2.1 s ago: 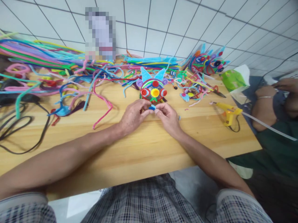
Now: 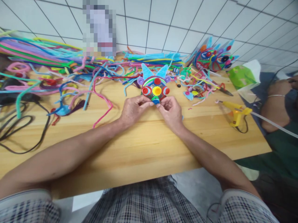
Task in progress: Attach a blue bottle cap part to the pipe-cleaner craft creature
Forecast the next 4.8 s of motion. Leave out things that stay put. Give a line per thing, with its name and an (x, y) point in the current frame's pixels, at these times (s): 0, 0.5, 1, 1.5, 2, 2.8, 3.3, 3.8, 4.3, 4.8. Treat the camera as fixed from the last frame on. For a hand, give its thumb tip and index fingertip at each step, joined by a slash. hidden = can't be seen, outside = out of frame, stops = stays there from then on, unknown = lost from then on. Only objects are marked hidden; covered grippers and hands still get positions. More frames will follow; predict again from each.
left hand: (153, 103)/(151, 105) (154, 104)/(143, 88) (155, 103)/(142, 86) (155, 103)/(142, 86) (155, 103)/(142, 85) (156, 102)/(142, 85) (156, 105)/(142, 85) (139, 88)/(140, 89) (153, 105)/(142, 86) (155, 103)/(143, 86)
right hand: (157, 104)/(162, 103) (156, 103)/(165, 91) stops

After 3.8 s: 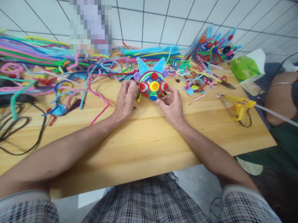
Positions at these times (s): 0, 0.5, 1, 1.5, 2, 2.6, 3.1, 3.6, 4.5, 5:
left hand: (135, 84)/(137, 85) (151, 101)/(139, 82) (153, 100)/(140, 82) (153, 100)/(140, 83) (151, 98)/(140, 84) (150, 97)/(140, 84) (151, 97)/(141, 82) (151, 97)/(141, 82) (150, 98)/(140, 82) (131, 89)/(128, 90)
right hand: (155, 100)/(165, 87) (156, 97)/(163, 86) (154, 97)/(163, 85) (155, 96)/(162, 85) (153, 97)/(164, 85) (154, 98)/(164, 85) (154, 96)/(163, 83) (153, 96)/(161, 84) (162, 94)/(167, 82) (158, 120)/(160, 127)

